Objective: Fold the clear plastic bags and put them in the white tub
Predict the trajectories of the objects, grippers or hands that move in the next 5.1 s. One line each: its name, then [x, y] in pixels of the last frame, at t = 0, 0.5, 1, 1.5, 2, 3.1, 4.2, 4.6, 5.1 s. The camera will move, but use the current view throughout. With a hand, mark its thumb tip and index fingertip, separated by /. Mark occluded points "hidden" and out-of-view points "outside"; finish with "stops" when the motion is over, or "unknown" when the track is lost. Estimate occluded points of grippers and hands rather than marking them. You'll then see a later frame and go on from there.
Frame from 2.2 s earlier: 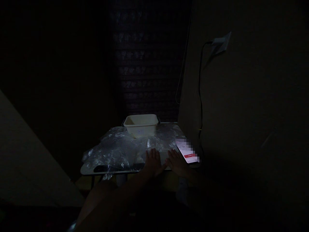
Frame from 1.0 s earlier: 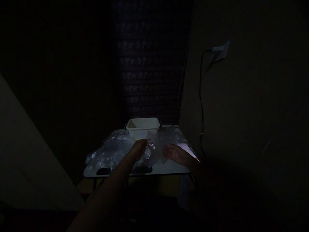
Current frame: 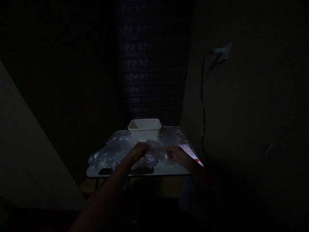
folded clear plastic bag: [158, 152] [158, 150] [163, 159] [162, 163] [163, 164] [166, 163] [164, 158] [159, 154] [160, 150]
left hand: [151, 147]/[152, 147] [148, 149]/[149, 146] [151, 151]/[153, 152] [162, 169]/[161, 158] [164, 170]/[160, 160] [166, 172]/[160, 159] [158, 159]/[158, 161] [158, 147]/[156, 144] [158, 149]/[157, 152]
right hand: [168, 148]/[167, 148] [170, 149]/[168, 146] [174, 152]/[171, 150] [160, 164]/[156, 158] [163, 167]/[162, 159] [175, 162]/[174, 156] [169, 161]/[167, 155] [166, 152]/[166, 155] [164, 148]/[164, 150]

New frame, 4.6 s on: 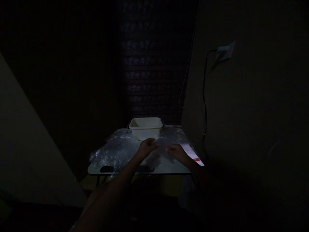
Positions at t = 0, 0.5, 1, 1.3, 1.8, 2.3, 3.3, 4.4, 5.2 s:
folded clear plastic bag: [160, 153] [161, 149] [160, 149] [161, 145] [161, 151] [160, 154] [166, 161] [164, 162] [167, 161]
left hand: [159, 146]/[157, 142] [159, 148]/[158, 150] [158, 147]/[157, 149] [157, 147]/[157, 148] [155, 147]/[157, 145] [156, 148]/[156, 145] [165, 168]/[163, 157] [170, 172]/[167, 160] [168, 168]/[164, 158]
right hand: [167, 150]/[167, 154] [166, 147]/[165, 149] [166, 147]/[165, 148] [166, 148]/[166, 147] [168, 149]/[164, 145] [166, 146]/[164, 147] [177, 161]/[172, 153] [167, 169]/[163, 160] [180, 166]/[174, 154]

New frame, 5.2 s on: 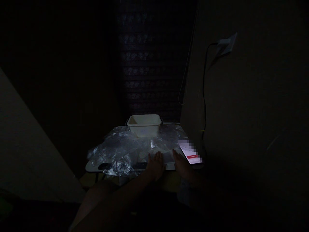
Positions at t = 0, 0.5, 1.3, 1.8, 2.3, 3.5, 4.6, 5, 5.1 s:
folded clear plastic bag: [165, 158] [165, 159] [164, 158] [163, 160] [162, 162] [157, 159] [158, 149] [149, 130] [149, 125]
crinkled clear plastic bag: [123, 163] [123, 163] [123, 163] [129, 165] [142, 150] [164, 143] [161, 143] stops
right hand: [178, 163]/[172, 151] [173, 162]/[167, 154] [166, 164]/[163, 157] [144, 161]/[144, 155] [149, 144]/[151, 144] [177, 138]/[175, 140] [159, 143]/[158, 144] [153, 127]/[153, 128] [153, 123]/[152, 124]

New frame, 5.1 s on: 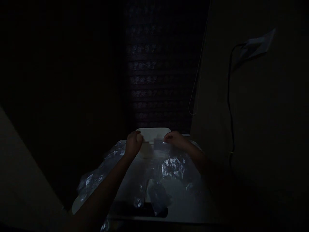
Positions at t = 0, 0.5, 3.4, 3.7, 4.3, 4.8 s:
folded clear plastic bag: [160, 144] [158, 132] hidden hidden hidden hidden
crinkled clear plastic bag: [174, 168] [174, 168] [183, 166] [180, 166] [164, 168] [142, 173]
left hand: [143, 137]/[141, 134] [136, 143]/[131, 135] [167, 167]/[163, 153] [165, 164]/[166, 156] [149, 158]/[151, 152] [125, 156]/[126, 151]
right hand: [165, 141]/[163, 142] [161, 130]/[159, 131] [197, 174]/[196, 174] unknown

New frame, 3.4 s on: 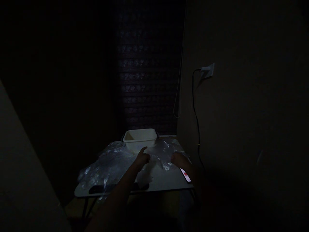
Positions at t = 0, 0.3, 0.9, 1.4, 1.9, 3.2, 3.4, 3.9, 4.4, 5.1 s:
crinkled clear plastic bag: [162, 156] [159, 155] [149, 159] [132, 162] [143, 168] [161, 158] [162, 156] [163, 160] [165, 174] [164, 170]
left hand: [150, 157]/[148, 147] [148, 154]/[150, 149] [137, 151]/[138, 147] [118, 150]/[118, 147] [141, 148]/[141, 145] [151, 150]/[151, 151] [151, 148]/[152, 148] [150, 164]/[153, 163] [148, 176]/[152, 174] [178, 201]/[177, 174]

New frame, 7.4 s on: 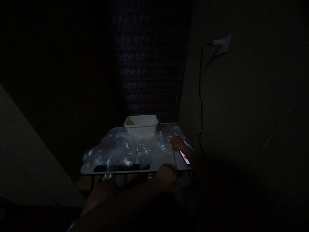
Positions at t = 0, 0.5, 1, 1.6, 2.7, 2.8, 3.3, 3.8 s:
crinkled clear plastic bag: [163, 158] [159, 158] [162, 157] [163, 158] [162, 160] [162, 159] [161, 159] [155, 160]
left hand: [179, 182]/[174, 177] [178, 187]/[173, 183] [170, 163]/[170, 155] [170, 162]/[169, 155] [168, 160]/[169, 155] [168, 159]/[169, 154] [162, 155]/[164, 148] [140, 148]/[142, 152]
right hand: [171, 143]/[168, 140] [164, 144]/[163, 143] [173, 149]/[172, 151] [176, 159]/[168, 157] [174, 174]/[167, 168] [175, 175]/[168, 170] [176, 162]/[169, 158] [169, 160]/[164, 159]

